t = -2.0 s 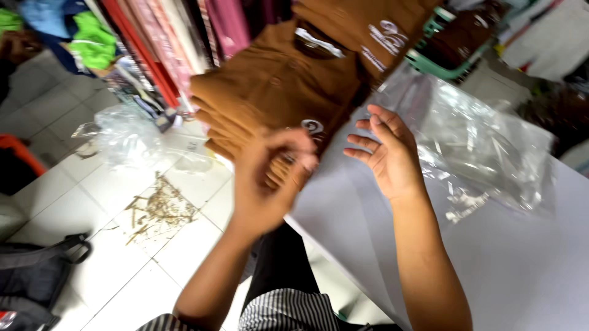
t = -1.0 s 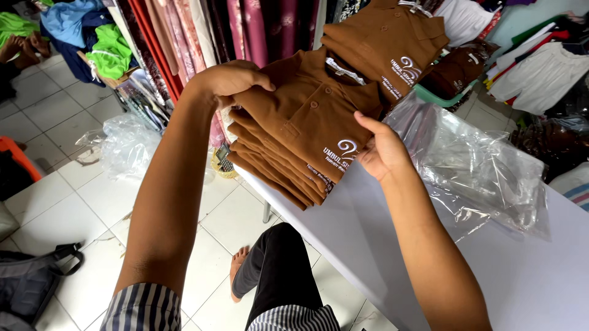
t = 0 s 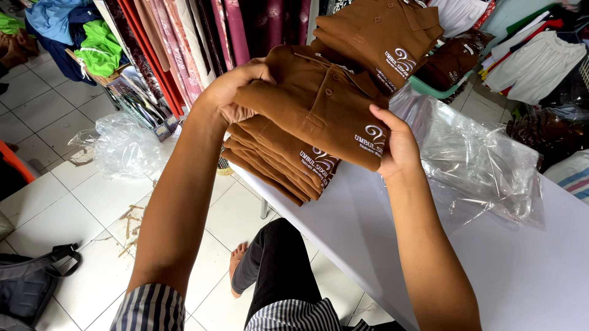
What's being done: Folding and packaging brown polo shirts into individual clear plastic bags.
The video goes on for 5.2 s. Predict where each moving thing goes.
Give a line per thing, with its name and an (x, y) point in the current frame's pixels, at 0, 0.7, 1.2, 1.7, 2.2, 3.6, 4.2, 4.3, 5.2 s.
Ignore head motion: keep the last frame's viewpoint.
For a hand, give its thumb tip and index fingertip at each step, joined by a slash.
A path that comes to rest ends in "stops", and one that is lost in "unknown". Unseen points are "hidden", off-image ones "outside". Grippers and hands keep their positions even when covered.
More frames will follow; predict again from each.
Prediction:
brown polo shirt: (318, 106) (406, 215) (441, 273) (465, 275) (473, 257) (499, 267) (502, 277) (504, 279) (494, 298)
clear plastic bag: hidden hidden (552, 211) (552, 211) (552, 211) (552, 211) (552, 211) (552, 211) (456, 201)
left hand: (275, 82)/(268, 83) (357, 165)/(357, 160) (364, 217)/(378, 220) (394, 217)/(416, 220) (450, 219)/(435, 185) (450, 219)/(465, 217) (411, 200)/(420, 187) (381, 168)/(383, 146) (401, 171)/(409, 163)
right hand: (370, 106)/(361, 100) (462, 208)/(430, 196) (524, 292)/(479, 258) (536, 297)/(495, 256) (487, 262)/(490, 247) (464, 225)/(461, 243) (478, 247)/(488, 275) (478, 251)/(493, 283) (481, 284)/(480, 302)

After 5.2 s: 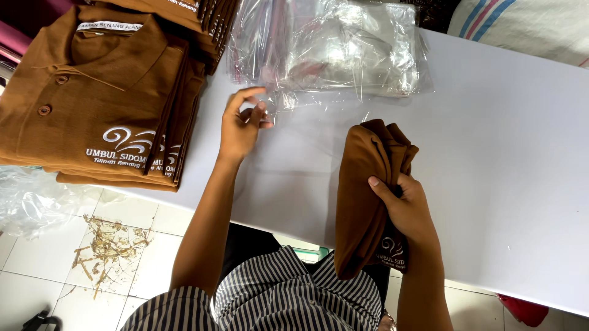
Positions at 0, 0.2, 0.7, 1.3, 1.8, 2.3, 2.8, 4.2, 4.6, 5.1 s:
brown polo shirt: (373, 196) (377, 200) (375, 184) (376, 181) (342, 178) (357, 164) (359, 160) (365, 155) (358, 146) (372, 140)
clear plastic bag: (318, 110) (322, 117) (331, 101) (340, 79) (351, 65) (354, 55) (356, 55) (391, 75) (376, 69) (401, 86)
left hand: (260, 102)/(264, 88) (273, 127)/(280, 113) (291, 143)/(311, 112) (300, 101)/(300, 99) (315, 82)/(313, 73) (311, 92)/(320, 78) (324, 88)/(325, 79) (360, 126)/(369, 125) (354, 121)/(342, 66) (359, 135)/(364, 88)
right hand: (373, 181)/(377, 198) (376, 183)/(386, 205) (370, 170)/(390, 191) (370, 170)/(394, 188) (330, 181)/(357, 185) (351, 160)/(379, 171) (357, 141)/(378, 161) (367, 127)/(369, 144) (361, 117)/(354, 117) (380, 109)/(376, 114)

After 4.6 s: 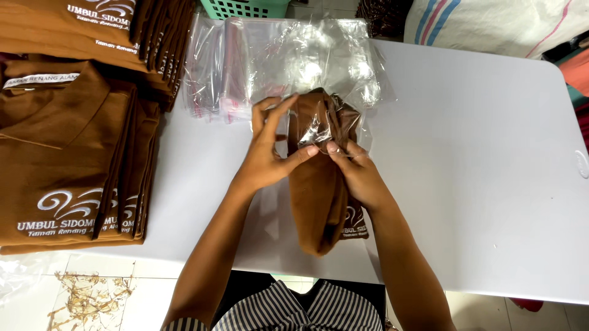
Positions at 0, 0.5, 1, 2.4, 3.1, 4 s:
brown polo shirt: (325, 173) (338, 163) (343, 156) (331, 154) (325, 154) (330, 158)
clear plastic bag: (327, 97) (355, 110) (353, 108) (338, 121) (330, 127) (332, 132)
left hand: (316, 149)/(295, 95) (324, 161)/(321, 114) (311, 151)/(322, 131) (293, 185)/(294, 179) (297, 186)/(288, 196) (303, 202)/(295, 211)
right hand: (322, 144)/(316, 142) (341, 132)/(339, 136) (349, 133)/(351, 132) (333, 121)/(328, 113) (321, 145)/(331, 117) (313, 165)/(328, 138)

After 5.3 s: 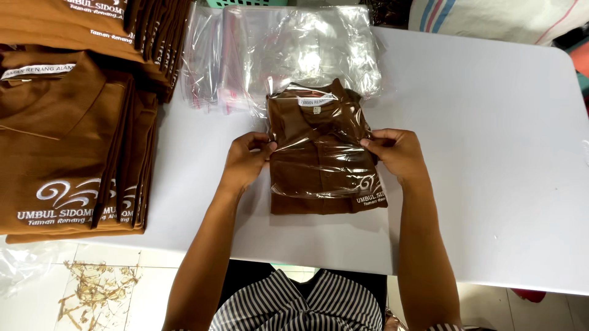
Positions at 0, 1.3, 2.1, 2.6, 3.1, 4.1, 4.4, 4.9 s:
brown polo shirt: (322, 150) (308, 155) (310, 151) (310, 150) (309, 158) (320, 173) (320, 172) (314, 172)
clear plastic bag: (319, 124) (312, 126) (321, 120) (319, 123) (315, 131) (327, 149) (324, 150) (316, 150)
left hand: (275, 144)/(270, 140) (349, 190)/(349, 158) (356, 146)/(358, 118) (362, 146)/(367, 119) (358, 132)/(361, 102) (371, 176)/(376, 157) (363, 174)/(367, 144) (363, 172)/(366, 144)
right hand: (361, 144)/(369, 135) (361, 184)/(352, 179) (357, 187)/(349, 180) (358, 176)/(355, 172) (355, 176)/(360, 166) (377, 186)/(378, 177) (385, 162)/(371, 156) (366, 159)/(363, 156)

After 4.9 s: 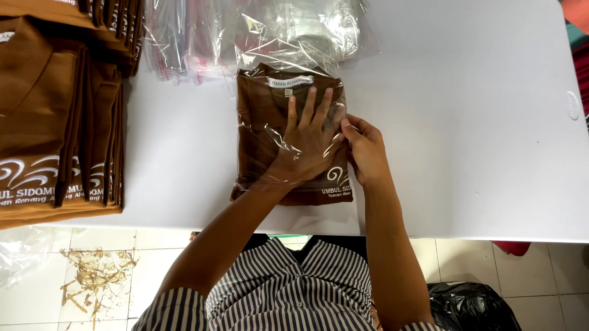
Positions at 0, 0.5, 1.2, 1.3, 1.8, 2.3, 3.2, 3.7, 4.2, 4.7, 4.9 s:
brown polo shirt: (292, 138) (286, 143) (281, 149) (281, 153) (282, 158) (283, 154) (283, 164) (283, 172) (279, 170) (276, 159) (276, 178)
clear plastic bag: (292, 115) (288, 125) (288, 125) (289, 127) (292, 143) (294, 142) (293, 146) (295, 156) (290, 151) (287, 144) (289, 151)
left hand: (342, 135)/(343, 105) (325, 242)/(322, 197) (221, 160)/(224, 151) (222, 160)/(225, 155) (222, 191)/(227, 179) (234, 178)/(235, 175) (236, 195)/(235, 179) (231, 202)/(233, 194) (225, 194)/(227, 183) (226, 195)/(229, 185) (221, 190)/(224, 180)
right hand: (344, 121)/(342, 119) (326, 131)/(339, 119) (341, 151)/(347, 145) (347, 153)/(349, 145) (346, 192)/(339, 191) (347, 180)/(342, 184) (355, 184)/(350, 186) (359, 206)/(353, 211) (350, 187)/(345, 188) (353, 189)/(349, 193) (345, 182)/(339, 184)

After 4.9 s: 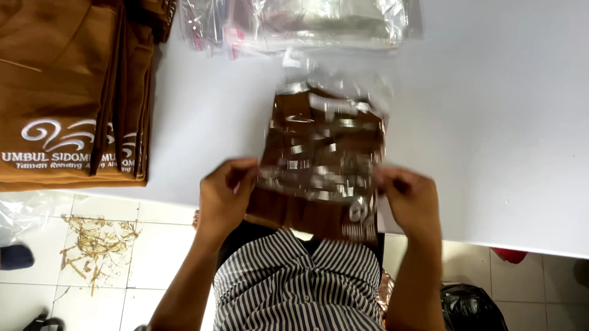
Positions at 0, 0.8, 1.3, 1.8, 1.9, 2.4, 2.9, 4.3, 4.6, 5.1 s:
brown polo shirt: (320, 165) (313, 175) (317, 154) (309, 144) (309, 144) (309, 144) (298, 143) (302, 159) (308, 140) (310, 118)
clear plastic bag: (324, 138) (317, 160) (318, 135) (311, 129) (310, 131) (309, 124) (299, 132) (303, 153) (310, 135) (311, 128)
left hand: (253, 172)/(257, 162) (229, 185)/(243, 169) (273, 106)/(269, 99) (233, 160)/(240, 148) (241, 197)/(249, 177) (247, 183)/(252, 174) (252, 212)/(253, 211) (244, 195)/(243, 177) (253, 167)/(252, 160) (252, 179)/(250, 167)
right hand: (380, 176)/(374, 177) (388, 179)/(382, 169) (366, 130)/(373, 122) (388, 189)/(379, 165) (378, 202)/(380, 172) (379, 196)/(377, 173) (340, 192)/(354, 188) (366, 192)/(366, 196) (373, 157)/(367, 165) (377, 166)/(372, 166)

